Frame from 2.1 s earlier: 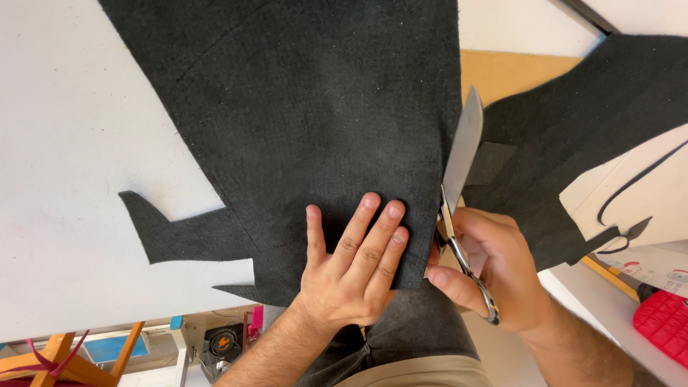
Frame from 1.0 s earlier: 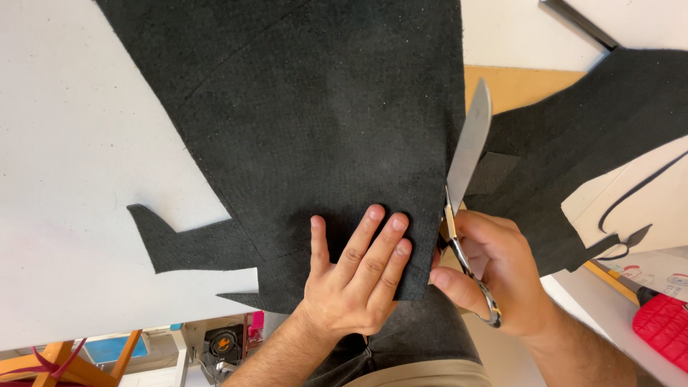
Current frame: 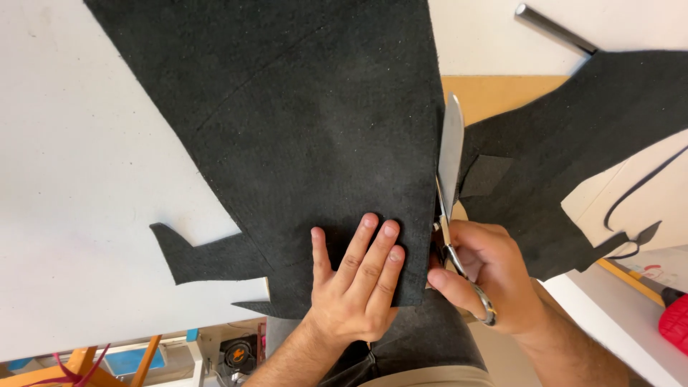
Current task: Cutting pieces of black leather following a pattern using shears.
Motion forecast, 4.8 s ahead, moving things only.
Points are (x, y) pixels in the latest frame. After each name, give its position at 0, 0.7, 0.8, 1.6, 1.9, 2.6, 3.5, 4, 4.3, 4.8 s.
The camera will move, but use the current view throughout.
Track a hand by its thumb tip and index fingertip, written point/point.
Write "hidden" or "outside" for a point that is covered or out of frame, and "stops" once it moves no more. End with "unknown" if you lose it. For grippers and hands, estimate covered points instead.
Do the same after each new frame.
large metal shears: (445, 220) (448, 204) (447, 206) (455, 186) (458, 191) (462, 175) (469, 166) (467, 171) (465, 160) (474, 157)
left hand: (391, 263)/(400, 241) (392, 264)/(402, 243) (393, 264)/(403, 242) (396, 269)/(402, 242) (397, 272)/(404, 245) (395, 274)/(407, 247) (400, 281)/(409, 253) stops
right hand: (435, 280)/(433, 263) (438, 260)/(440, 245) (433, 264)/(437, 247) (445, 249)/(436, 218) (442, 254)/(437, 233) (447, 239)/(441, 222) (452, 236)/(443, 207) (455, 245)/(441, 214) (451, 226)/(438, 196) (458, 232)/(445, 204)

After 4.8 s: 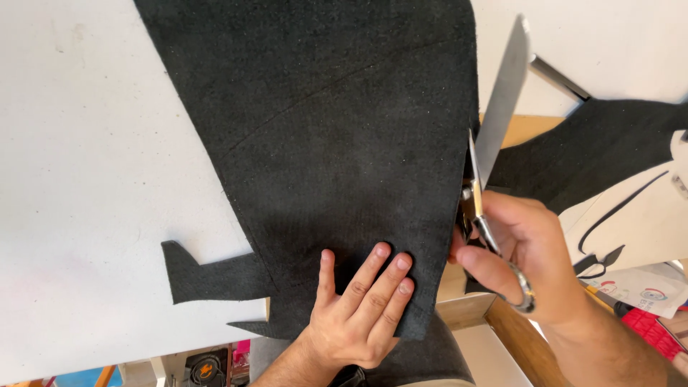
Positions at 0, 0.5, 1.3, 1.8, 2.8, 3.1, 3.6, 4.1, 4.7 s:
large metal shears: (476, 185) (477, 169) (479, 152) (466, 171) (465, 200) (459, 202) (454, 194) (457, 184) (455, 191)
large black leather piece: (333, 161) (333, 161) (333, 161) (333, 161) (415, 211) (406, 184) (362, 167) (336, 172) (342, 169)
left hand: (397, 300)/(409, 276) (399, 296)/(411, 274) (399, 294)/(412, 274) (410, 322)/(413, 277) (601, 51)/(571, 48) (575, 19)/(513, 12) (535, 24)/outside outside outside
right hand: (461, 256)/(448, 228) (463, 233)/(450, 203) (465, 219)/(454, 190) (454, 230)/(450, 225) (462, 259)/(458, 239) (452, 262)/(448, 241) (442, 252)/(450, 238) (438, 240)/(438, 213) (430, 251)/(430, 223)

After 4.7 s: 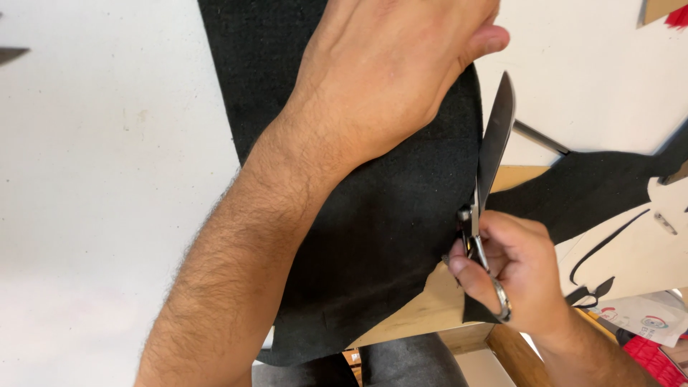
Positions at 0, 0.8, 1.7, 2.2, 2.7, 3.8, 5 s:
large metal shears: (476, 210) (479, 203) (494, 292) (470, 306) (465, 272) (456, 265) (466, 255)
large black leather piece: (376, 188) (381, 206) (379, 215) (314, 174) (282, 203) (267, 217) (262, 228)
left hand: (499, 39)/(468, 27) (460, 25)/(515, 2) (275, 292)/(277, 275) (426, 259)/(391, 226) (402, 241)/(406, 219) (393, 244)/(392, 226) (396, 255)/(396, 237)
right hand: (454, 266)/(454, 239) (464, 250)/(457, 231) (470, 357)/(461, 343) (479, 363)/(466, 342) (468, 326)/(455, 297) (460, 314)/(454, 294) (481, 303)/(475, 291)

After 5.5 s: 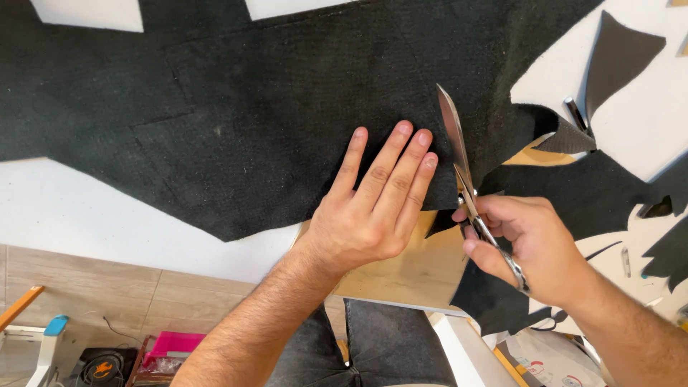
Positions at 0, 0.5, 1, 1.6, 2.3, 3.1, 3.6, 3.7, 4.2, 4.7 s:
large metal shears: (467, 193) (470, 199) (473, 181) (480, 167) (488, 159) (484, 148) (487, 152) (486, 141) (489, 144) (484, 125)
large black leather piece: (290, 113) (286, 112) (277, 113) (272, 115) (268, 121) (262, 124) stops
left hand: (413, 179)/(428, 152) (414, 182)/(426, 155) (418, 183)/(432, 156) (419, 186)/(435, 163) (425, 199)/(438, 174) (424, 198)/(439, 177) (424, 199)/(436, 179) (424, 203)/(436, 182) (423, 208)/(436, 186) (424, 216)/(435, 194)
right hand: (470, 246)/(460, 225) (472, 247)/(469, 236) (474, 234)/(467, 220) (487, 229)/(476, 208) (492, 221)/(478, 188) (485, 211)/(475, 180) (486, 212)/(478, 191) (492, 207)/(478, 176) (490, 200)/(484, 186) (490, 187)/(478, 161)

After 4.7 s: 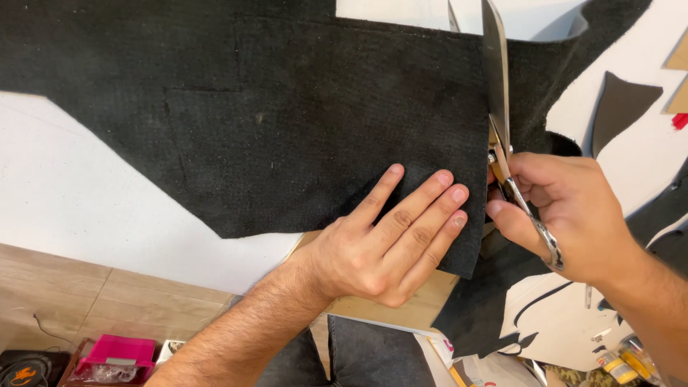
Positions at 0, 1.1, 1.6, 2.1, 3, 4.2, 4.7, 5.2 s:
large metal shears: (500, 153) (496, 135) (501, 139) (527, 131) (490, 295) hidden (507, 309) (448, 327)
large black leather piece: (303, 121) (303, 121) (303, 121) (303, 121) (293, 152) (253, 144) (258, 161) (271, 153)
left hand: (442, 233)/(458, 213) (434, 233)/(453, 217) (435, 236)/(452, 217) (436, 236)/(452, 220) (425, 274)/(437, 258) (246, 330)/(212, 293) (315, 319)/(329, 291) (332, 264)/(338, 254)
right hand: (500, 212)/(490, 186) (503, 193)/(492, 163) (509, 198)/(496, 171) (540, 189)/(526, 172) (470, 343)/(465, 298) unknown

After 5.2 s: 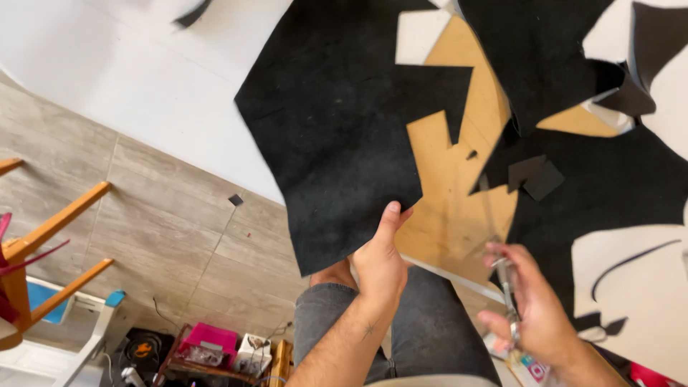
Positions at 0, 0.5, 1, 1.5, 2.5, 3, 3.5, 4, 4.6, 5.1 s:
large metal shears: (502, 269) (503, 277) (459, 296) (442, 266) (445, 255) (448, 255) (448, 252) (445, 255) (447, 257) (453, 251)
large black leather piece: (333, 124) (323, 150) (346, 152) (353, 160) (357, 161) (361, 163) (364, 166) (358, 163) (359, 161) (364, 167)
left hand: (388, 213)/(394, 208) (369, 243)/(364, 231) (406, 245)/(386, 233) (422, 238)/(417, 235) (427, 234)/(418, 225) (426, 236)/(419, 231) (426, 239)/(423, 242) (396, 256)/(385, 254) (333, 241)/(320, 197) (359, 255)/(346, 193)
right hand: (478, 323)/(491, 246) (503, 332)/(483, 262) (454, 342)/(450, 298) (441, 307)/(433, 284) (443, 293)/(439, 279) (447, 294)/(436, 274) (445, 289)/(436, 271) (443, 291)/(438, 282) (444, 293)/(437, 282) (451, 292)/(442, 275)

